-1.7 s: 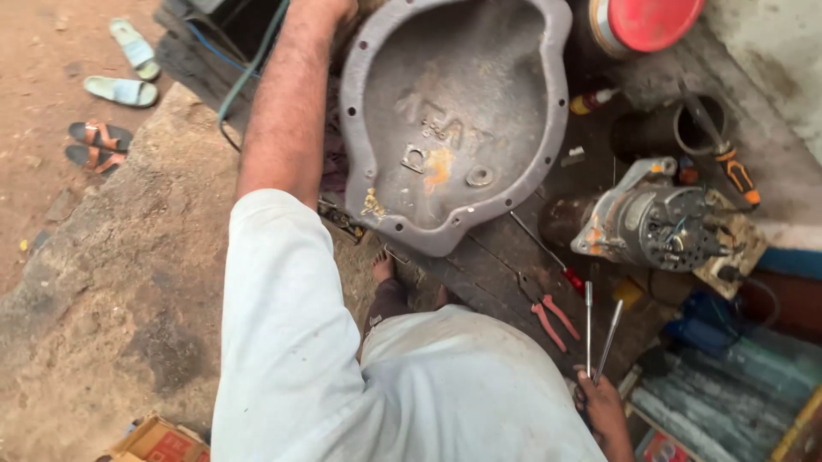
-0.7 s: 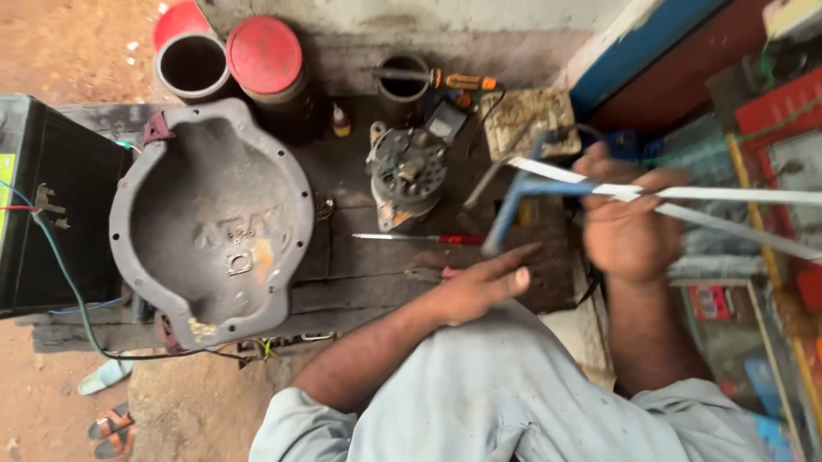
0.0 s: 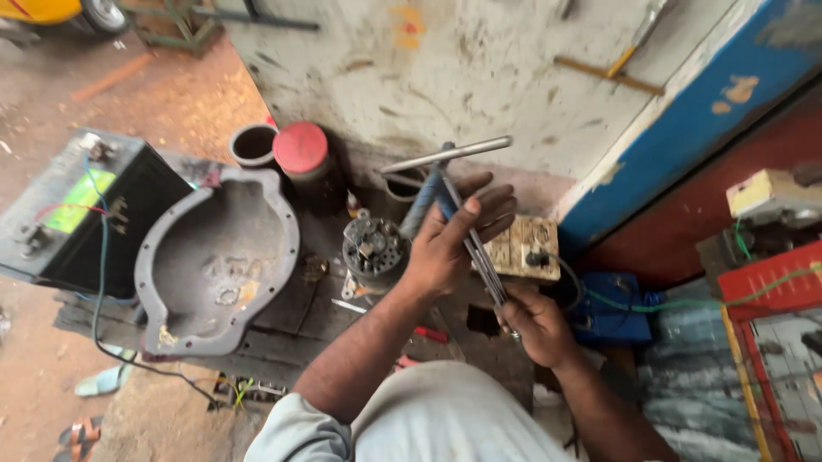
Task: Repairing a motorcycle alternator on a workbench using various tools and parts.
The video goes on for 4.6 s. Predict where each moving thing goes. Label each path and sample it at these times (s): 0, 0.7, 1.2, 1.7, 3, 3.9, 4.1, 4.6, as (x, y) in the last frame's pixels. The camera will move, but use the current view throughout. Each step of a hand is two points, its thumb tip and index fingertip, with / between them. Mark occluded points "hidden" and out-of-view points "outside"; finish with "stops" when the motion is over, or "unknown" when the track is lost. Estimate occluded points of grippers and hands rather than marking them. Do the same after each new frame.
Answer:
blue T-handle socket wrench: (465, 237) (401, 197) (287, 233) (271, 235) (500, 260) (672, 243) (708, 252) (723, 280)
silver T-handle socket wrench: (470, 231) (449, 104) hidden hidden hidden hidden hidden hidden
wooden tool drawer: (254, 391) (254, 391) (254, 391) (254, 391) (254, 391) (267, 385) (279, 388) (277, 393)
left hand: (471, 204)/(485, 181) (402, 162)/(403, 112) (290, 219)/(282, 192) (274, 223)/(275, 181) (406, 318)/(401, 293) (366, 371)/(353, 358) (363, 391)/(355, 385) (350, 389)/(336, 384)
right hand: (505, 306)/(489, 296) (471, 191)/(461, 168) outside outside (502, 294)/(486, 275) (638, 238)/(632, 217) (681, 248)/(677, 228) (719, 292)/(697, 271)

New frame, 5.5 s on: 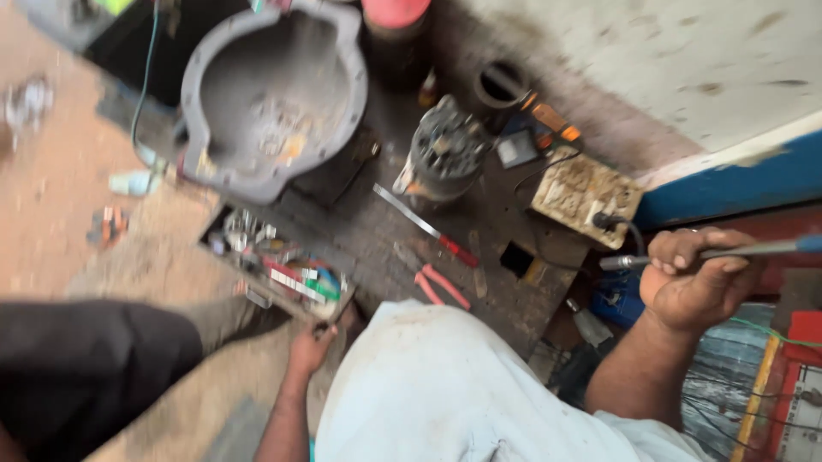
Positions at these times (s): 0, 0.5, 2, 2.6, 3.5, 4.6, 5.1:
blue T-handle socket wrench: (758, 249) (367, 305) (265, 244) (255, 247) stops
red-handled pliers: (428, 273) (428, 273) (439, 264) (332, 283) (290, 280) stops
red-handled screwdriver: (426, 227) (426, 227) (420, 243) (316, 267) (305, 282) stops
wooden tool drawer: (276, 263) (278, 257) (278, 257) (278, 257) (247, 245) (220, 274) (220, 274)
small round tin: (366, 145) (366, 145) hidden hidden (322, 119) outside hidden
left hand: (336, 330)/(324, 322) (280, 303)/(311, 295) (261, 249)/(260, 262) (265, 297)/(260, 295) (292, 274)/(290, 269) (404, 277)/(403, 274) (420, 288)/(416, 282)
right hand: (731, 264)/(701, 243) (376, 303)/(372, 299) (425, 284)/(450, 264) (319, 289)/(335, 271) (313, 138)/(337, 108) (750, 456)/outside unknown

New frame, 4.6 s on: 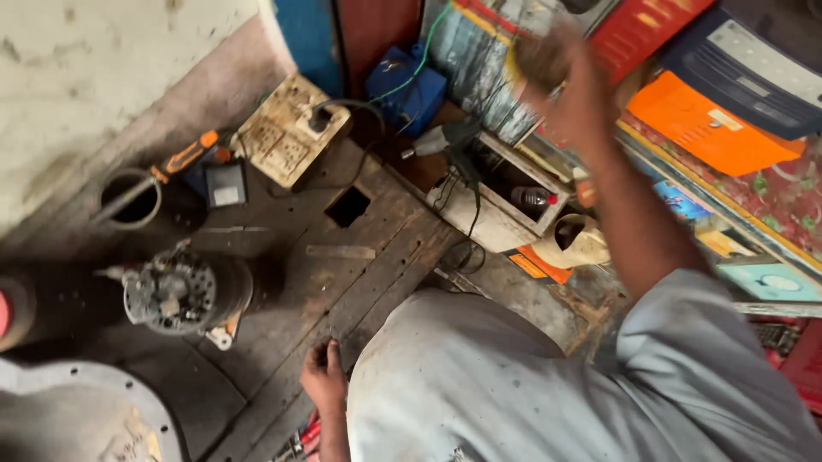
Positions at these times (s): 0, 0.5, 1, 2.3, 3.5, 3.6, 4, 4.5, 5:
small metal nuts and washers: hidden hidden hidden outside outside outside (302, 343) (289, 345) (306, 377)
left hand: (330, 344)/(327, 342) (341, 333)/(336, 334) (345, 370)/(342, 374) outside outside outside outside outside (293, 432)/(276, 436)

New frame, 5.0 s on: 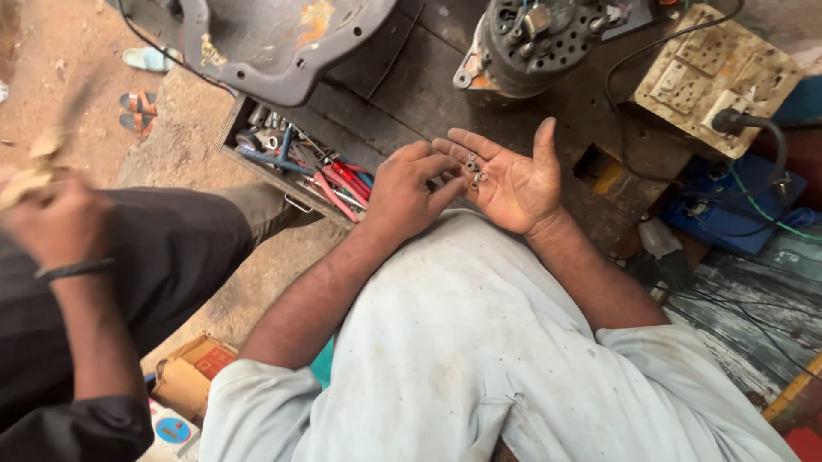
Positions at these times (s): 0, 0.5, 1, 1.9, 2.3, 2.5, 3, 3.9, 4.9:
small metal nuts and washers: (474, 169) (461, 187) (459, 196) (446, 177) (448, 178) (451, 178) (451, 176) (451, 172) (556, 148)
left hand: (462, 183)/(457, 165) (438, 170)/(437, 167) (445, 201)/(459, 181) (437, 180)/(441, 174) (437, 178)/(443, 167) (439, 178)/(440, 159) (441, 176)/(438, 151) (447, 171)/(428, 129) (556, 153)/(555, 136)
right hand: (558, 119)/(452, 135) (533, 129)/(436, 154) (528, 133)/(427, 159) (453, 183)/(445, 165) (461, 173)/(448, 161) (465, 173)/(454, 164) (462, 181)/(453, 166) (462, 171)/(453, 164) (563, 148)/(559, 142)

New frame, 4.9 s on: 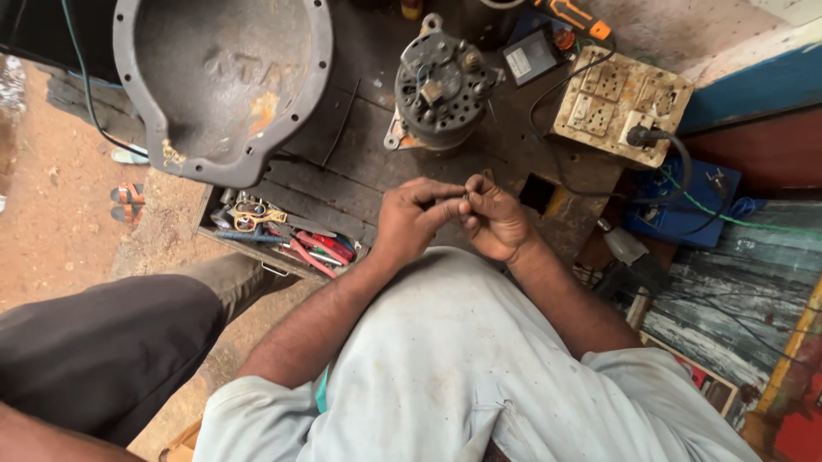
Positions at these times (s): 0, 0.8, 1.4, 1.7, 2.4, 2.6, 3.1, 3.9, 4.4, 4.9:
square metal bearing retainer plate: hidden hidden hidden hidden hidden hidden hidden hidden (340, 263) (324, 308)
small metal nuts and washers: (466, 196) (519, 163) (537, 162) (538, 165) (553, 174) (513, 189) (502, 199) (485, 207) (456, 197) hidden
left hand: (462, 203)/(460, 188) (510, 76)/(503, 67) (496, 66)/(480, 63) (495, 66)/(490, 60) (502, 80)/(510, 10) (498, 78)/(496, 20) (507, 85)/(472, 45) (450, 41)/(431, 39) (330, 242)/(330, 235) (320, 303)/(315, 291)
right hand: (475, 194)/(471, 190) (563, 128)/(518, 141) (613, 136)/(531, 123) (615, 140)/(532, 127) (627, 142)/(566, 144) (537, 156)/(523, 172) (514, 173)/(502, 184) (496, 179)/(482, 191) (478, 156)/(435, 177) (395, 261)/(389, 265)

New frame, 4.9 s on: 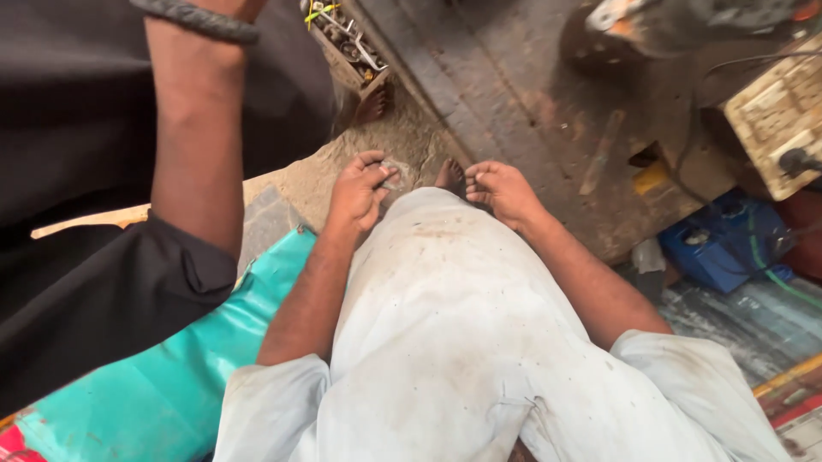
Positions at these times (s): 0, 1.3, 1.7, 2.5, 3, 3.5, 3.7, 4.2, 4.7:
wooden tool drawer: hidden (400, 43) (399, 60) (383, 66) (378, 52) (354, 55) (359, 58) (479, 15) hidden
square metal bearing retainer plate: (385, 180) (496, 209) (486, 168) (451, 104) (458, 133) (490, 142) (521, 149) (696, 285) hidden
left hand: (386, 173)/(384, 157) (446, 84)/(432, 78) (432, 114)/(411, 114) (425, 127)/(399, 120) (399, 107)/(408, 125) (363, 99)/(396, 132) (378, 94)/(411, 125) (436, 154)/(433, 137) (483, 149)/(451, 136)
right hand: (479, 176)/(469, 175) (506, 215)/(503, 221) (501, 170)/(493, 174) (461, 104)/(455, 110) (464, 136)/(464, 145) (493, 151)/(494, 141) (531, 163)/(535, 152) (692, 295)/(701, 298) outside

